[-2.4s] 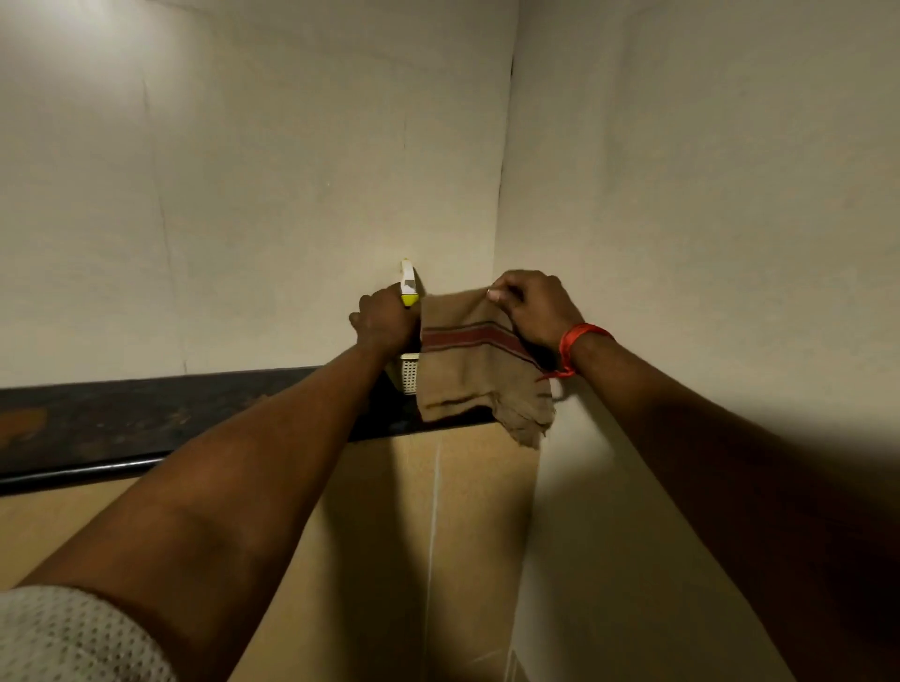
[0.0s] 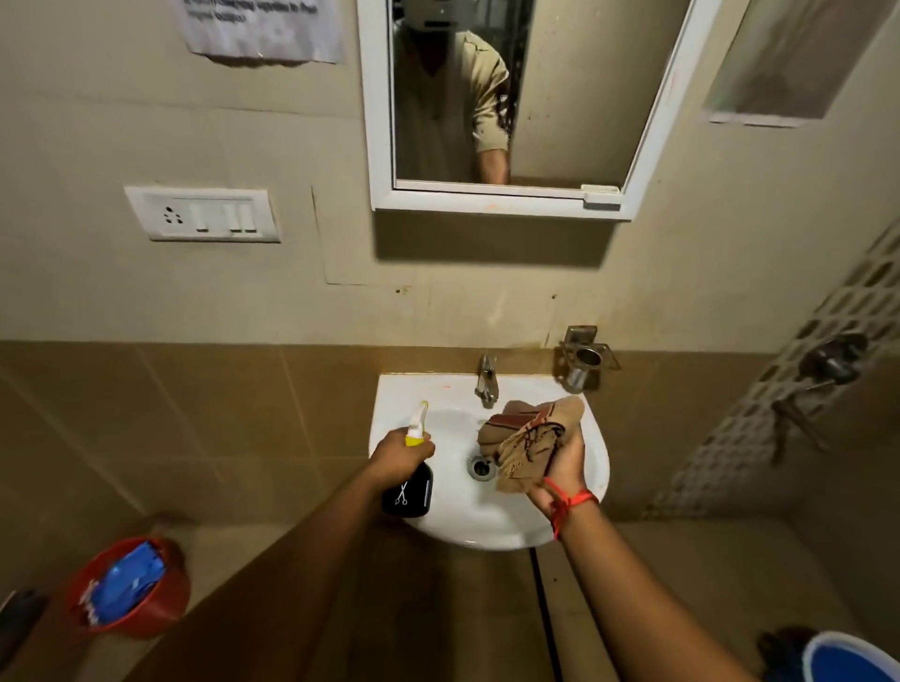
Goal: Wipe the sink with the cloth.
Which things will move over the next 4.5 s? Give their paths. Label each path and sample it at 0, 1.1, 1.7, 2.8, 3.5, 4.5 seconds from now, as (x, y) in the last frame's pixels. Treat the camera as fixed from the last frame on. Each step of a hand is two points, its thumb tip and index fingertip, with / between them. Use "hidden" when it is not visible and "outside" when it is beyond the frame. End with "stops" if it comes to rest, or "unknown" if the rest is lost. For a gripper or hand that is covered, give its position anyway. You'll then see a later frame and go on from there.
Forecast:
black spray bottle with white and yellow trigger: (411, 471) (354, 435) (344, 432) (326, 452) (293, 491) (291, 500)
brown cloth with red stripe: (527, 439) (443, 411) (455, 409) (463, 405) (415, 498) (392, 407)
left hand: (432, 448)/(432, 447) (366, 415)/(375, 411) (360, 418)/(364, 411) (343, 435)/(353, 428) (312, 477)/(323, 461) (309, 480)/(313, 470)
right hand: (564, 430)/(527, 426) (443, 393)/(464, 378) (439, 402)/(451, 379) (442, 410)/(464, 377) (397, 519)/(406, 474) (370, 400)/(404, 383)

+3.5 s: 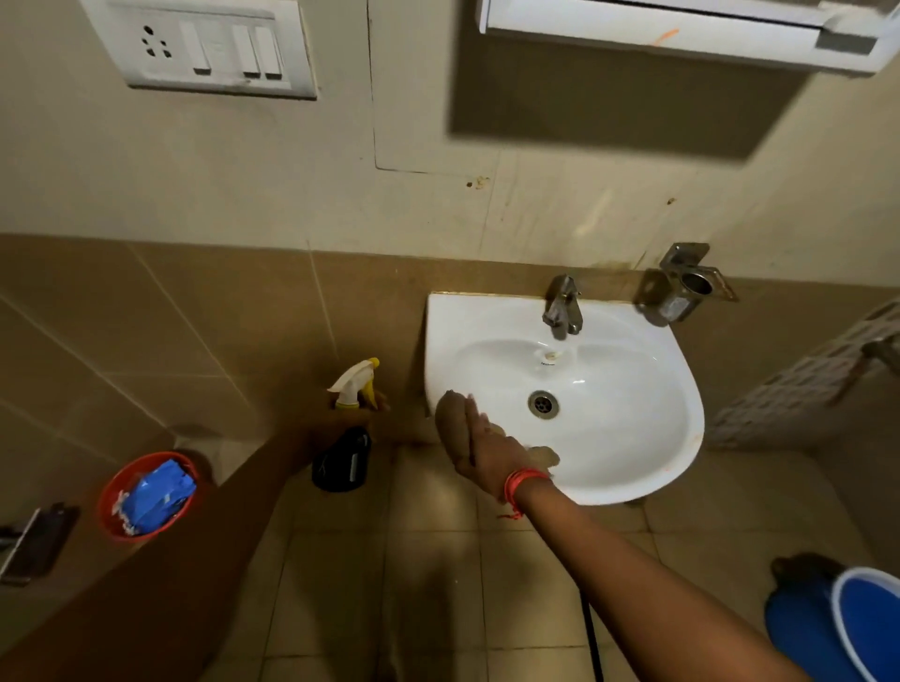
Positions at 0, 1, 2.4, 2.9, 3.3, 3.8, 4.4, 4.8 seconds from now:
black spray bottle with white and yellow trigger: (346, 433) (336, 435) (424, 511) (404, 465) (454, 444) (489, 437) (488, 416) (502, 407)
brown cloth with red stripe: (471, 436) (437, 332) (598, 494) (522, 468) (515, 480) (598, 492) (615, 493) (615, 491)
left hand: (371, 420)/(385, 401) (360, 419)/(364, 406) (455, 516)/(470, 492) (427, 460)/(435, 451) (483, 443)/(506, 410) (521, 445)/(535, 424) (514, 413)/(536, 402) (531, 410)/(546, 399)
right hand: (462, 464)/(469, 413) (421, 325)/(461, 306) (566, 482)/(567, 476) (459, 457)/(462, 420) (474, 468)/(482, 440) (541, 465)/(538, 476) (571, 476)/(583, 456) unknown

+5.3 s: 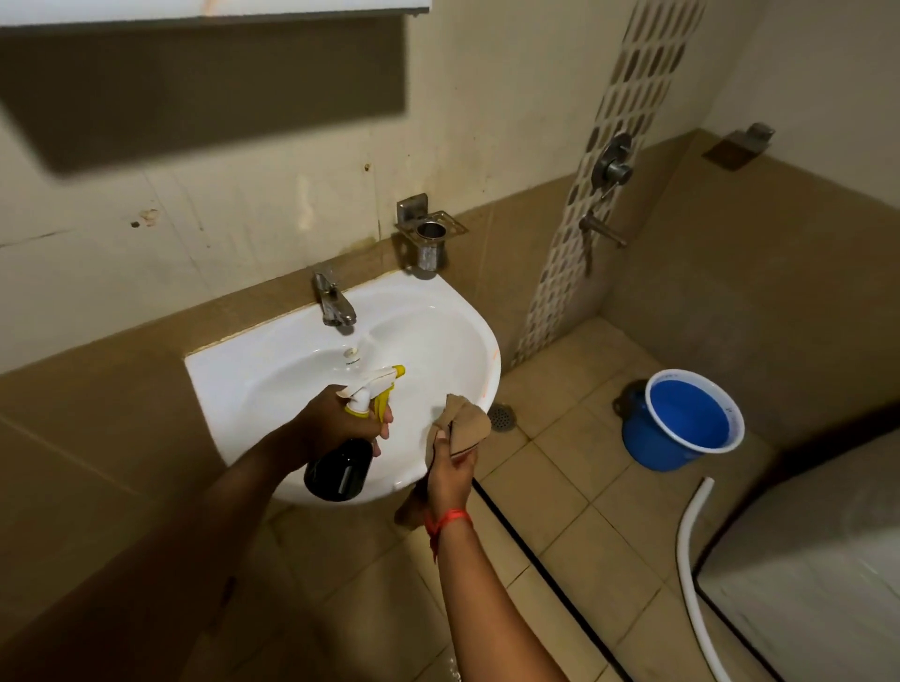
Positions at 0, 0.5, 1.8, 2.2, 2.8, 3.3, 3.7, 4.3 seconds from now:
black spray bottle with white and yellow trigger: (346, 444) (366, 407) (343, 388) (336, 392) (389, 359) (386, 381) (369, 376) (330, 388)
brown cloth with red stripe: (453, 439) (485, 371) (436, 442) (431, 442) (452, 330) (477, 340) (455, 314) (370, 310)
left hand: (376, 432)/(387, 423) (390, 390)/(396, 386) (368, 370)/(381, 359) (358, 375)/(372, 360) (405, 345)/(410, 332) (404, 365)/(402, 355) (386, 360)/(384, 345) (345, 378)/(346, 357)
right hand: (441, 428)/(463, 425) (466, 369)/(491, 368) (436, 434)/(445, 426) (421, 453)/(442, 448) (447, 340)/(436, 310) (469, 327)/(487, 345) (455, 306)/(475, 292) (365, 299)/(358, 288)

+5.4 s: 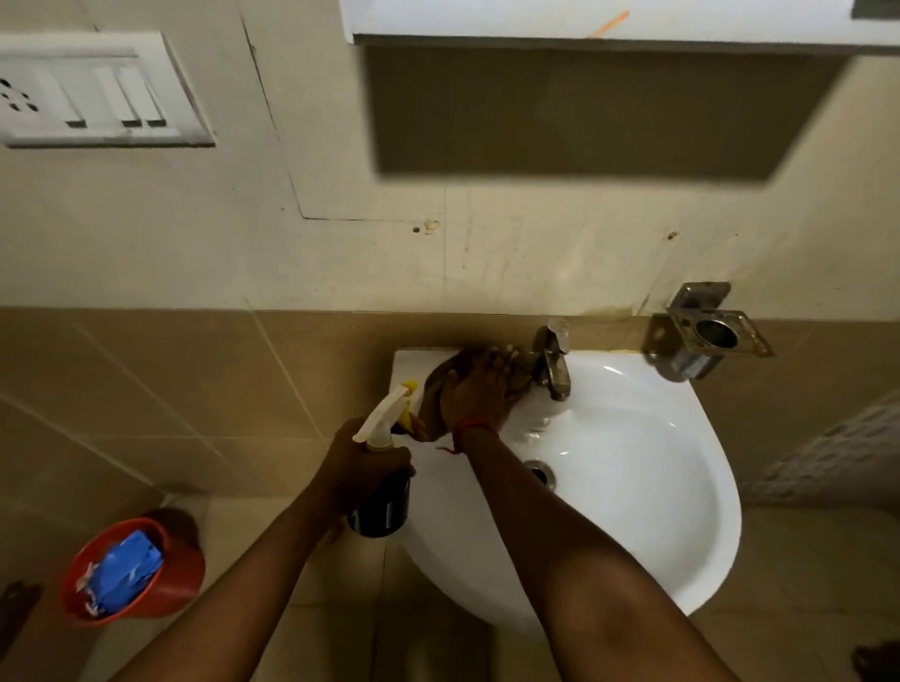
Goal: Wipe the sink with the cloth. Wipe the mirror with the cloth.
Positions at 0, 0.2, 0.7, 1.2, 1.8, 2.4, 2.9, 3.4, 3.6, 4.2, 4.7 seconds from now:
black spray bottle with white and yellow trigger: (380, 472) (336, 470) (208, 372) hidden hidden hidden hidden outside outside hidden outside
brown cloth with red stripe: (467, 387) (403, 431) (346, 323) hidden hidden hidden hidden outside outside hidden hidden
left hand: (404, 460)/(404, 435) (362, 452)/(363, 435) (239, 342)/(267, 303) unknown
right hand: (447, 377)/(477, 352) (368, 423)/(368, 417) (362, 287)/(342, 291) unknown

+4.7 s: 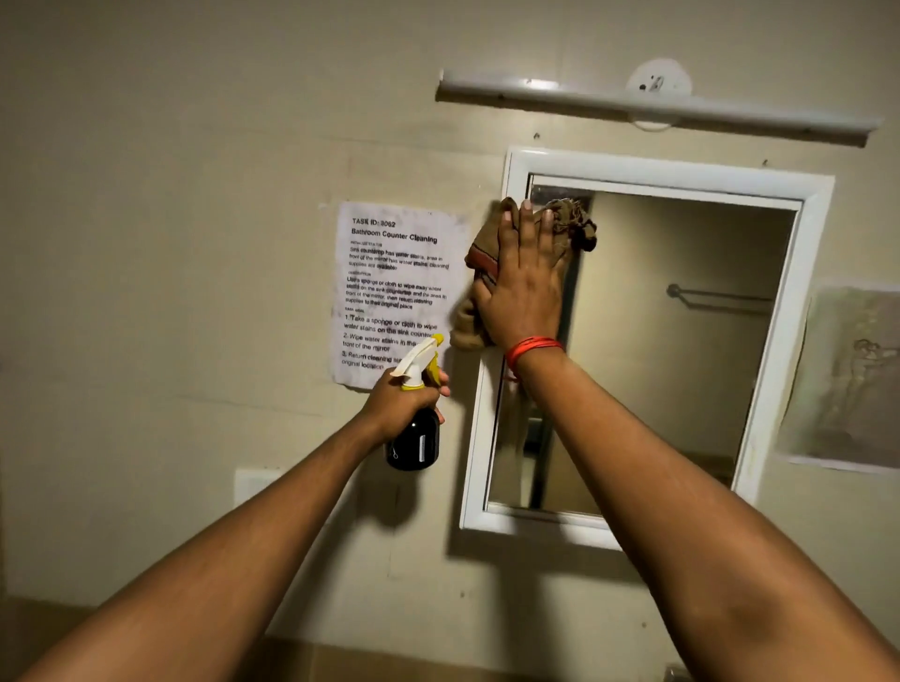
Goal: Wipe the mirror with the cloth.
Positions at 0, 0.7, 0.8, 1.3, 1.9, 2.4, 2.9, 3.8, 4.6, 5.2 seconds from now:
black spray bottle with white and yellow trigger: (413, 412) (396, 611) (406, 613) (386, 574) (417, 543) (421, 523) (547, 536) (665, 505) (661, 457) (675, 535)
brown cloth with red stripe: (520, 256) (520, 604) (567, 655) (545, 489) (654, 542) (521, 531) (665, 570) (759, 501) (789, 272) (742, 569)
left hand: (433, 398)/(447, 367) (425, 601)/(450, 572) (432, 610)/(458, 584) (411, 568)/(430, 543) (439, 541)/(462, 519) (446, 520)/(479, 488) (582, 533)/(591, 514) (692, 496)/(698, 475) (690, 445)/(691, 428) (703, 530)/(706, 506)
right hand: (482, 280)/(513, 218) (530, 595)/(581, 578) (574, 628)/(624, 622) (497, 505)/(534, 475) (650, 540)/(676, 556) (538, 529)/(535, 528) (706, 569)/(688, 550) (755, 497)/(770, 473) (801, 273)/(810, 250) (733, 564)/(731, 541)

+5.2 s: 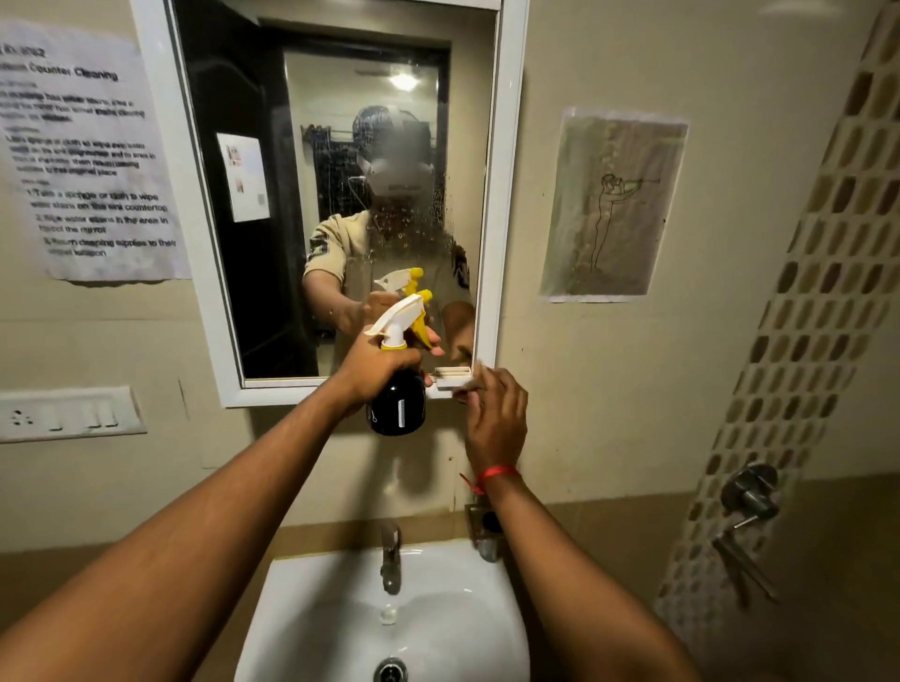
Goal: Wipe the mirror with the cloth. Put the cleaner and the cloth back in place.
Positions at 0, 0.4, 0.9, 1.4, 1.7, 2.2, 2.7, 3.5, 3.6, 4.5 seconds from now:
black spray bottle with white and yellow trigger: (397, 373) (395, 387) (404, 309) (422, 203) (340, 113) outside outside outside outside outside
brown cloth with red stripe: (485, 394) (474, 427) (529, 215) (502, 130) outside outside (19, 96) outside outside outside
left hand: (418, 364)/(431, 343) (417, 375)/(426, 351) (428, 290)/(439, 273) (456, 183)/(461, 171) (362, 91)/(370, 74) outside outside outside outside outside
right hand: (476, 391)/(481, 373) (478, 391)/(466, 372) (504, 219)/(552, 189) (488, 120)/(522, 109) outside outside outside outside outside outside

